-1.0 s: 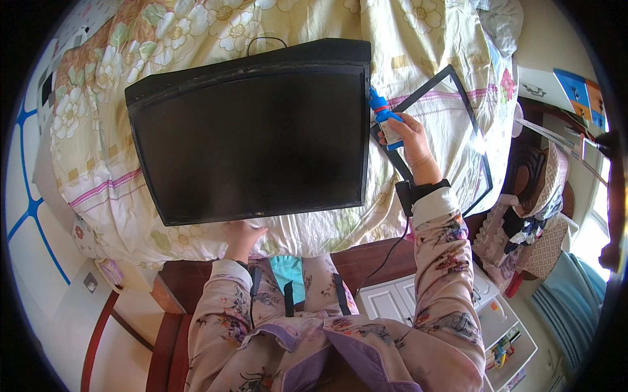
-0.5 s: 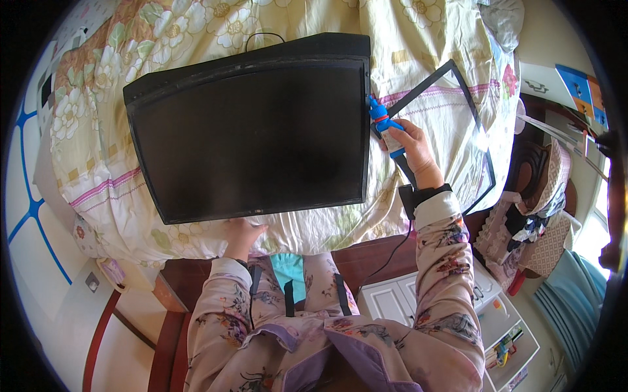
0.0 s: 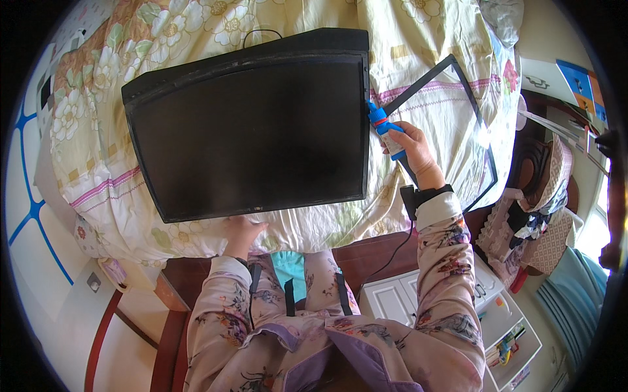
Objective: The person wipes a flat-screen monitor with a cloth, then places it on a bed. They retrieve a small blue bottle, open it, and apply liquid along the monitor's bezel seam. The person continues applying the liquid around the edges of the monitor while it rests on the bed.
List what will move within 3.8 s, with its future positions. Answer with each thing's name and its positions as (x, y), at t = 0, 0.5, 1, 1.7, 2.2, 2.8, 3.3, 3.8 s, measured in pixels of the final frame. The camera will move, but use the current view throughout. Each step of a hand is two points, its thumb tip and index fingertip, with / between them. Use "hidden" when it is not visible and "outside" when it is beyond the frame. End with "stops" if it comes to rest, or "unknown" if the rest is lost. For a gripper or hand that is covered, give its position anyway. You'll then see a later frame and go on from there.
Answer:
small blue bottle with white label: (388, 133) (387, 142) (387, 151) (385, 164) (385, 169) (384, 180) (384, 190) (382, 200)
right hand: (391, 130)/(384, 128) (391, 138)/(385, 137) (390, 148)/(385, 144) (389, 162)/(385, 158) (388, 168)/(385, 164) (387, 179)/(384, 175) (387, 191)/(384, 185) (385, 202)/(383, 197)

